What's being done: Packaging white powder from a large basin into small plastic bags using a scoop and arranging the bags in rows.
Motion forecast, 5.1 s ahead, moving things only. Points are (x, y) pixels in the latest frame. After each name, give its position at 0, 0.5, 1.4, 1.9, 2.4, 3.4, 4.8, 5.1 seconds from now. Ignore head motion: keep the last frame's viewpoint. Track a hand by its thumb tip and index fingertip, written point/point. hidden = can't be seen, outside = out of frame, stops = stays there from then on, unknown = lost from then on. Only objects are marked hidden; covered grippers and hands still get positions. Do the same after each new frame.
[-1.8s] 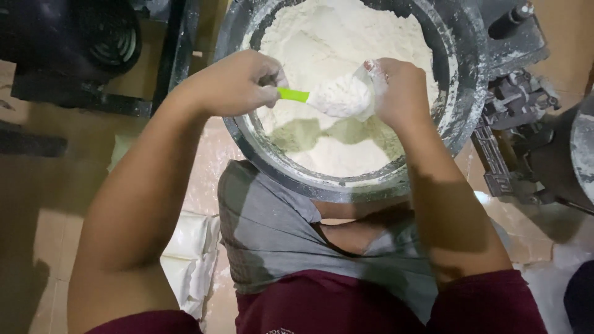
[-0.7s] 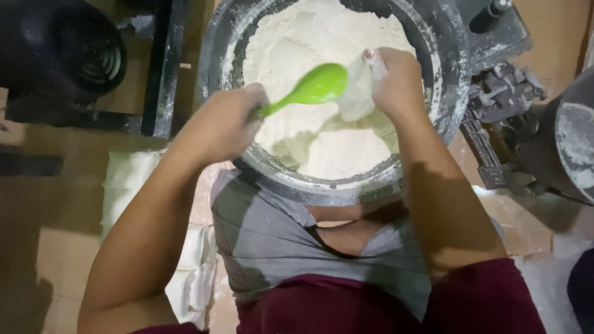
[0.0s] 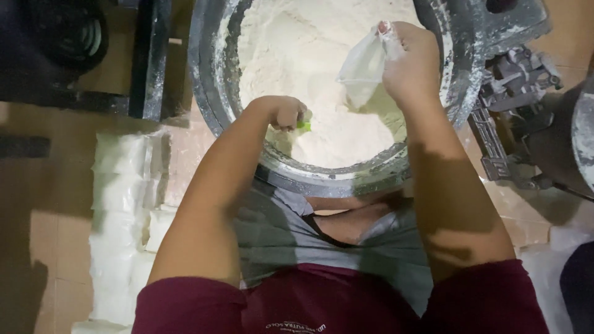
green plastic scoop: (305, 126) (284, 117) (274, 105) (267, 96) (309, 129) (279, 91) (286, 141) (286, 141)
small clear plastic bag: (364, 67) (352, 80) (335, 108) (332, 88) (342, 69) (335, 96) (348, 82) (364, 72)
left hand: (287, 127)/(296, 127) (242, 117)/(250, 117) (330, 80)/(330, 81) (214, 114)/(229, 115) (285, 131)/(291, 127) (227, 84)/(233, 87) (315, 57)/(317, 53) (324, 24)/(327, 22)
right hand: (384, 31)/(381, 41) (370, 47)/(368, 47) (342, 76)/(343, 67) (351, 70)/(344, 64) (361, 45)/(356, 40) (341, 63)/(338, 65) (386, 66)/(375, 60) (406, 72)/(402, 51)

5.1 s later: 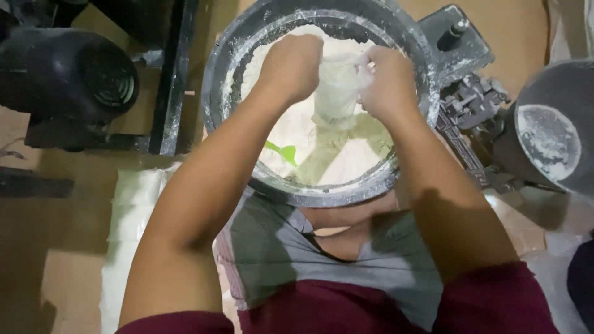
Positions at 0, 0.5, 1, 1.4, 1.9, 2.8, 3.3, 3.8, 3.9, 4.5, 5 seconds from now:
small clear plastic bag: (338, 89) (500, 67) outside outside outside (266, 125) (168, 216) (185, 240) (193, 239) (202, 240) (196, 239)
left hand: (304, 56)/(306, 55) (455, 24)/(452, 19) outside outside (533, 177)/(573, 125) (232, 126)/(207, 108) (149, 232)/(158, 230) (174, 244)/(179, 236) (197, 262)/(186, 236) (188, 246)/(178, 244) (183, 245)/(175, 237)
right hand: (371, 87)/(364, 71) outside/(565, 66) outside outside outside (305, 110)/(298, 95) (200, 206)/(187, 211) (194, 226)/(196, 234) (201, 226)/(201, 232) (206, 236)/(205, 236) (221, 239)/(213, 230)

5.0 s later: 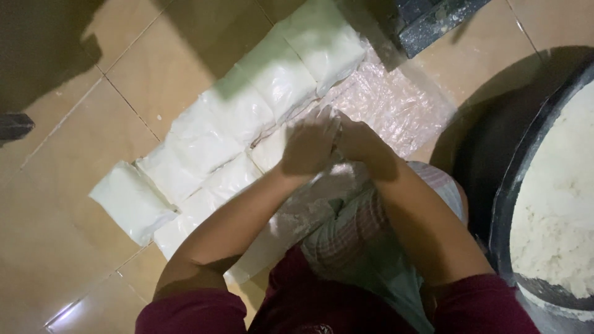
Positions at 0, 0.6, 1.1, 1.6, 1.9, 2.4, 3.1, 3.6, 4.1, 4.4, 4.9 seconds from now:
green plastic scoop: outside outside outside (534, 191) (522, 200) (544, 204) (538, 130) stops
small clear plastic bag: (332, 130) (333, 115) hidden hidden hidden hidden hidden hidden (453, 153) stops
left hand: (334, 137)/(335, 120) (343, 129)/(348, 99) (501, 139)/(524, 114) (477, 112)/(472, 103) (476, 126)/(470, 119) (505, 148)/(498, 140) outside outside outside outside outside
right hand: (341, 145)/(339, 128) (368, 100)/(371, 85) outside outside outside outside outside outside outside outside outside

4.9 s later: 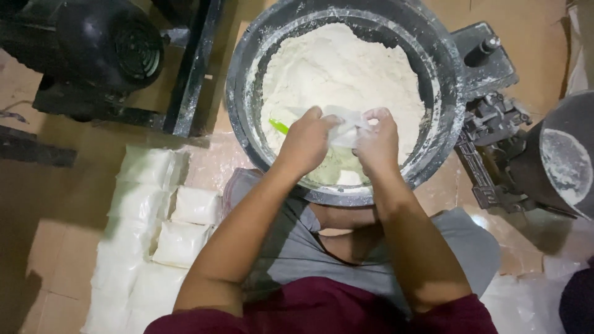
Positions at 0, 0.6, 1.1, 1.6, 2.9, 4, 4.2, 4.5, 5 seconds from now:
green plastic scoop: (282, 128) (304, 134) (311, 139) (308, 94) (312, 103) (287, 44) (309, 49) (332, 104) (312, 137)
small clear plastic bag: (345, 128) (366, 112) (392, 104) (403, 95) (352, 94) (360, 98) (374, 84) (384, 74) (372, 92)
left hand: (325, 129)/(334, 131) (303, 107)/(303, 111) (294, 134)/(297, 132) (303, 105)/(296, 98) (293, 104)/(295, 107) (279, 56)/(278, 55) (307, 59)/(306, 60) (325, 106)/(328, 104) (290, 136)/(291, 138)
right hand: (359, 127)/(365, 121) (396, 107)/(391, 107) (421, 97)/(417, 99) (433, 94)/(429, 89) (361, 99)/(362, 82) (375, 76)/(374, 81) (399, 61)/(390, 59) (409, 48)/(404, 54) (400, 66)/(392, 69)

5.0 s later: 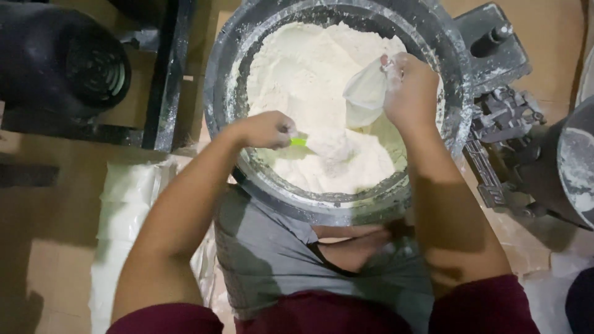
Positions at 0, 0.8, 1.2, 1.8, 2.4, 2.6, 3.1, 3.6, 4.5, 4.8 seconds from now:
green plastic scoop: (307, 143) (319, 117) (327, 98) (310, 149) (304, 154) (277, 144) (306, 111) (328, 102) (309, 162) (315, 171)
small clear plastic bag: (366, 95) (348, 105) (349, 112) (358, 98) (354, 105) (344, 110) (340, 122) (343, 116) (347, 99) (348, 107)
left hand: (284, 144)/(285, 146) (323, 91)/(324, 96) (294, 116)/(303, 115) (289, 147)/(293, 146) (268, 152)/(273, 153) (238, 144)/(241, 145) (281, 99)/(276, 99) (304, 109)/(305, 111) (290, 158)/(299, 158) (286, 167)/(295, 167)
right hand: (394, 66)/(386, 69) (364, 84)/(360, 79) (370, 80)/(365, 76) (385, 66)/(380, 67) (382, 83)/(370, 76) (363, 89)/(356, 88) (354, 96)/(343, 93) (367, 90)/(361, 82) (371, 73)/(368, 72) (370, 81)/(366, 85)

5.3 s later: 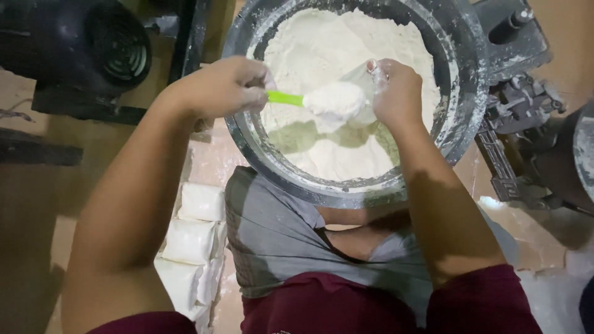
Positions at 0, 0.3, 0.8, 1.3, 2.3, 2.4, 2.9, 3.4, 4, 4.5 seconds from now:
green plastic scoop: (303, 100) (328, 85) (360, 81) (291, 140) (304, 148) stops
small clear plastic bag: (362, 93) (362, 105) (369, 98) (369, 100) (397, 79) (425, 75) outside outside outside (576, 105)
left hand: (259, 103)/(265, 102) (298, 76)/(296, 80) (347, 99)/(341, 99) (276, 138)/(275, 138) (374, 58)/(369, 58) (405, 44)/(401, 41) outside outside outside (565, 73)/(522, 95)
right hand: (374, 69)/(373, 72) (383, 84)/(371, 71) (385, 71)/(382, 69) (398, 74)/(391, 72) (450, 65)/(442, 64) (494, 61)/(485, 60) outside outside outside outside

